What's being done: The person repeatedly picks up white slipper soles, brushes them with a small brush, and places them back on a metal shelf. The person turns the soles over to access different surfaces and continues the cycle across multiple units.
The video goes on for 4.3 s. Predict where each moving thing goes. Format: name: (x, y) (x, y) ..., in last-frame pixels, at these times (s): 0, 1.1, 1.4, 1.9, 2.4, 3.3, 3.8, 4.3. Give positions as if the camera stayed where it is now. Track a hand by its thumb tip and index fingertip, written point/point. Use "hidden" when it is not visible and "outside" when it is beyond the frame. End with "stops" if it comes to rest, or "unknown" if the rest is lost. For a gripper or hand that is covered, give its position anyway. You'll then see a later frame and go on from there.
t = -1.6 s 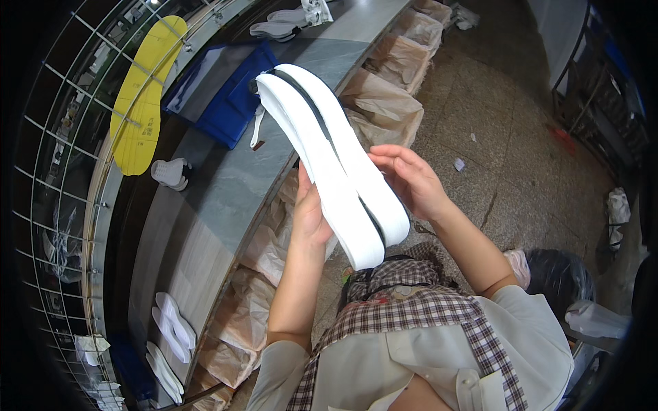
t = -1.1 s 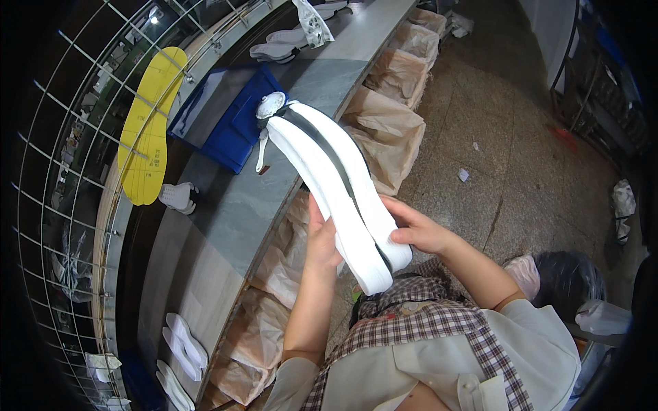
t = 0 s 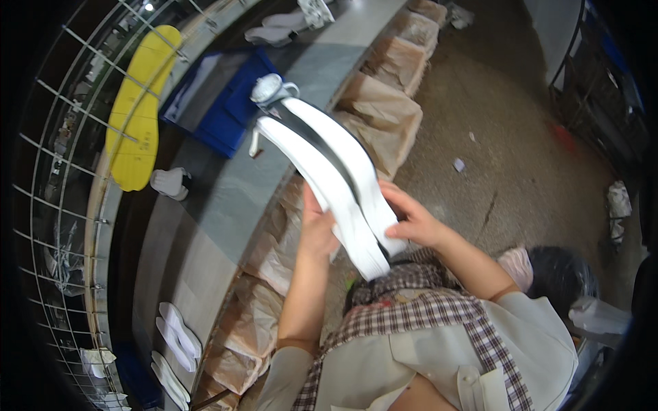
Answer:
white sole with black tread: (327, 197) (307, 241) (299, 220) (292, 214) (311, 206) (280, 213) (214, 249) (200, 234)
white sole with black tread: (352, 170) (311, 209) (319, 203) (399, 139) (360, 157) (315, 184) (286, 191) (218, 234)
left hand: (341, 203)/(327, 168) (289, 198)/(330, 178) (283, 203)/(321, 172) (270, 197)/(304, 164) (291, 189)/(323, 178) (280, 214)/(260, 196) (211, 254)/(202, 252) (209, 236)/(212, 230)
right hand: (385, 234)/(366, 188) (388, 211)/(343, 186) (360, 248)/(346, 185) (455, 163)/(400, 150) (415, 186)/(361, 152) (359, 196)/(324, 178) (321, 190)/(294, 201) (244, 176)/(239, 171)

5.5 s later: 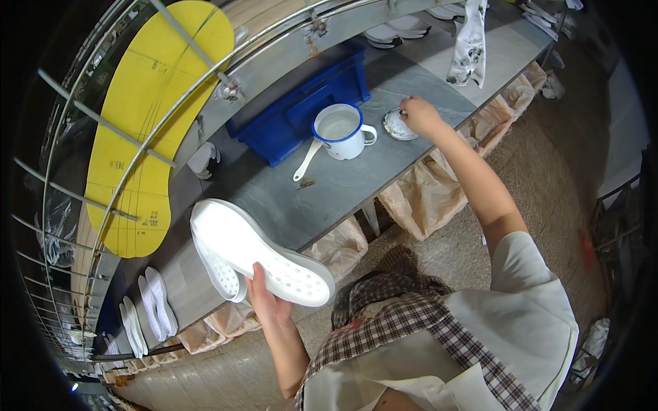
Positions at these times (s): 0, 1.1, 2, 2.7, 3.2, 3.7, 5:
white sole with black tread: (261, 255) (242, 247) (239, 247) (245, 242) (247, 255) (259, 261) (259, 269)
small white brush: (307, 159) (309, 167) (350, 125) (289, 256) (289, 268) (297, 258) (291, 295)
left hand: (256, 265)/(256, 254) (245, 252)/(256, 239) (236, 236)/(247, 223) (244, 228)/(255, 218) (249, 240)/(255, 229) (259, 246)/(267, 232) (261, 257)/(262, 238)
right hand: (403, 117)/(406, 112) (307, 172)/(311, 160) (368, 118)/(367, 117) (326, 250)/(312, 237) (324, 268)/(308, 260) (329, 260)/(315, 250) (322, 289)/(304, 285)

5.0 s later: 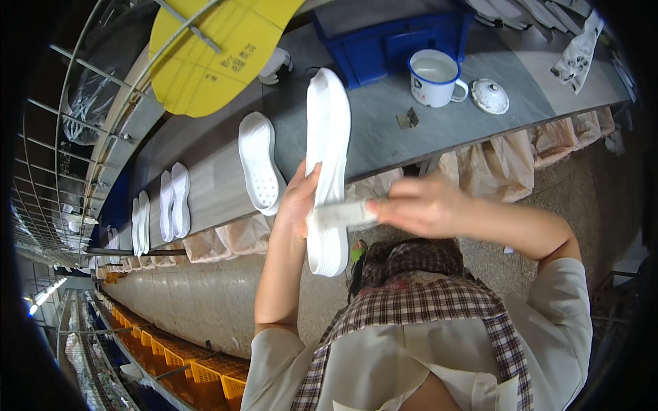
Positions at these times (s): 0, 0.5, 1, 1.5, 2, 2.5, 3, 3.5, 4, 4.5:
white sole with black tread: (328, 173) (323, 172) (305, 174) (238, 171) (255, 161) stops
white grooved sole with black tread: (271, 65) (271, 65) (271, 65) (271, 65) (266, 59) (263, 56) (297, 91) (330, 184) (343, 167) (341, 157)
white grooved sole with black tread: (282, 71) (282, 71) (282, 71) (282, 71) (277, 69) (274, 69) (320, 96) (357, 171) (375, 181) (368, 169)
small white brush: (352, 214) (350, 211) (348, 211) (398, 127) (382, 113) (387, 116) stops
left hand: (318, 169)/(322, 151) (308, 164)/(310, 151) (295, 169)/(303, 152) (224, 172)/(233, 164) (232, 149)/(217, 143) (265, 69)/(267, 75) (277, 176)/(287, 157) (317, 185)/(315, 168) (332, 156)/(337, 152) (323, 158)/(333, 152)
right hand: (381, 220)/(365, 209) (377, 216)/(364, 207) (382, 206)/(369, 192) (401, 139)/(400, 126) (390, 139)/(389, 128) (403, 207)/(401, 201) (361, 132)/(354, 120) (367, 183)/(343, 152) (392, 131)/(345, 157) (385, 124)/(341, 157)

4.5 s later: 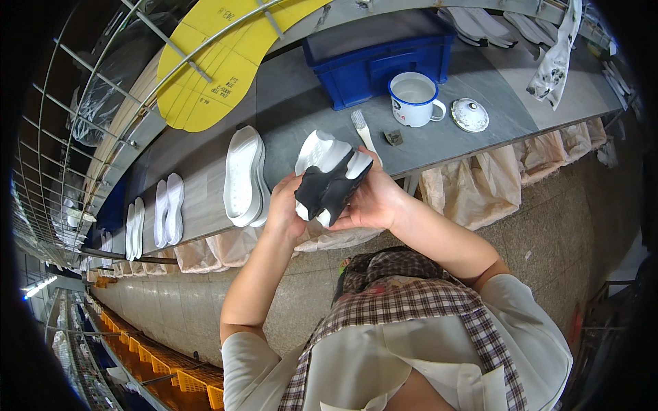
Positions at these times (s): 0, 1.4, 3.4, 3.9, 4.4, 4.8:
white grooved sole with black tread: (319, 173) (306, 183) (252, 203) (253, 215) (308, 200) (314, 196)
white grooved sole with black tread: (345, 185) (335, 173) (290, 166) (292, 171) (337, 180) (343, 176)
left hand: (305, 174)/(315, 169) (305, 180)/(322, 163) (292, 179)/(317, 158) (291, 174)/(310, 154) (306, 172)/(325, 160) (306, 177)/(305, 163)
right hand: (362, 143)/(322, 173) (346, 202)/(337, 157) (324, 232)/(330, 161) (335, 218)/(331, 160) (362, 159)/(343, 158) (362, 164)/(343, 154)

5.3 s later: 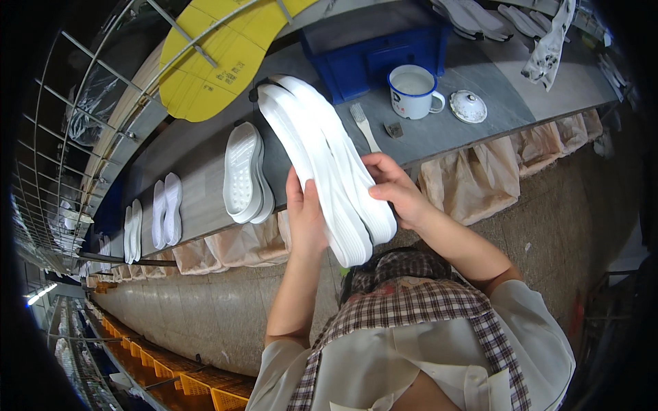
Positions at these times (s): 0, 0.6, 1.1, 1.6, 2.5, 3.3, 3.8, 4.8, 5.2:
white grooved sole with black tread: (314, 180) (321, 187) hidden hidden (296, 197) (306, 156) (283, 153) stops
white grooved sole with black tread: (341, 159) (350, 169) (311, 190) (306, 194) (403, 141) (403, 139) (385, 152) (312, 175) (317, 171)
small white brush: (364, 126) (364, 126) (364, 126) (364, 126) (364, 126) (364, 126) (390, 106) (425, 79) (428, 76)
left hand: (313, 179)/(306, 159) (331, 203)/(314, 170) (301, 180)/(326, 168) (305, 183)/(329, 173) (288, 187)/(319, 174) (299, 146)/(295, 139) (316, 151)/(306, 132) (273, 178)/(307, 150) (279, 170)/(316, 148)
right hand: (370, 189)/(354, 163) (384, 221)/(367, 183) (369, 207)/(341, 187) (351, 226)/(333, 187) (463, 158)/(410, 142) (460, 159)/(411, 141) (413, 185)/(387, 144) (436, 83)/(433, 78) (442, 83)/(442, 80)

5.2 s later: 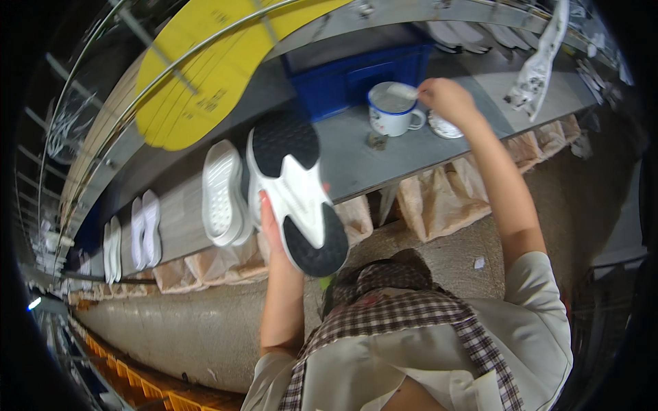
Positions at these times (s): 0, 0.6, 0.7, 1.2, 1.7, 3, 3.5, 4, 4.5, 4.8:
white grooved sole with black tread: (298, 193) (315, 201) (314, 201) (310, 206) (309, 208) (308, 212) (308, 213) (291, 212) (317, 211) (313, 209)
small white brush: (409, 94) (320, 193) (321, 206) (339, 194) (337, 200) (333, 194) (333, 201) (362, 178) (309, 217) (311, 222)
left hand: (260, 194)/(297, 170) (275, 185)/(313, 174) (275, 187)/(311, 177) (269, 195)/(307, 180) (269, 204)/(304, 187) (272, 208)/(305, 195) (273, 207)/(306, 194) (255, 207)/(288, 187) (268, 205)/(305, 189) (272, 201)/(309, 188)
right hand: (423, 100)/(423, 97) (349, 207)/(338, 192) (347, 212)/(336, 197) (362, 204)/(352, 190) (364, 216)/(353, 202) (361, 210)/(352, 197) (358, 210)/(349, 198) (373, 192)/(369, 182) (348, 224)/(335, 210) (348, 229)/(335, 215)

